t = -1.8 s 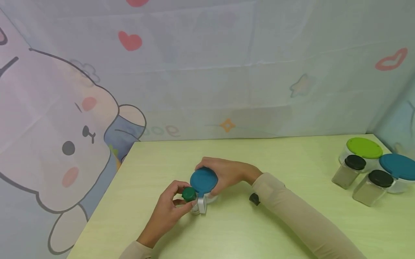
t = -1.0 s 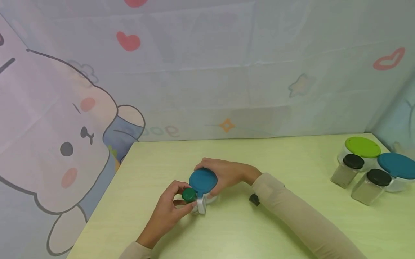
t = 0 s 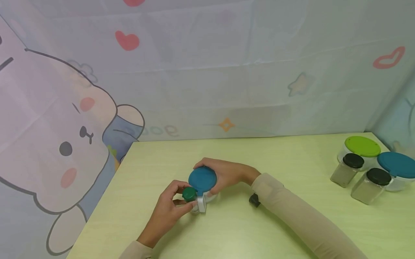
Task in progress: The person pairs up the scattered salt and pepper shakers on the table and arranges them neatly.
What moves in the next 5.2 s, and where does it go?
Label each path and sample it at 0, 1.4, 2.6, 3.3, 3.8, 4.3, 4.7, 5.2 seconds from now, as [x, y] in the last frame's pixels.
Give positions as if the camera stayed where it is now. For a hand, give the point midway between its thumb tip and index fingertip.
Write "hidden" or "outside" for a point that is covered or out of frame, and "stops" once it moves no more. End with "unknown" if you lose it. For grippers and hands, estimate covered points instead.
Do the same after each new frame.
left hand: [194, 191] [195, 188] [193, 183] [195, 175] [197, 172] [202, 169] [206, 167] [210, 165]
right hand: [200, 178] [200, 177] [203, 173] [211, 170] [218, 168] [229, 166] [236, 163] [244, 161]

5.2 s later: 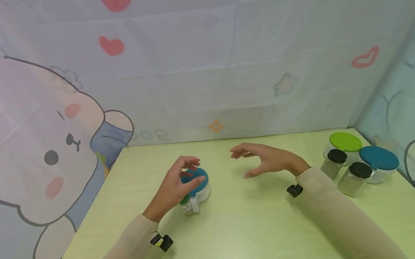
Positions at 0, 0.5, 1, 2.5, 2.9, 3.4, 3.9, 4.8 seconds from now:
left hand: [201, 167] [207, 165] [213, 165] [232, 169] [238, 171] [240, 171] [244, 170] [255, 173]
right hand: [235, 161] [243, 162] [249, 162] [263, 160] [269, 160] [274, 160] [278, 159] [290, 155]

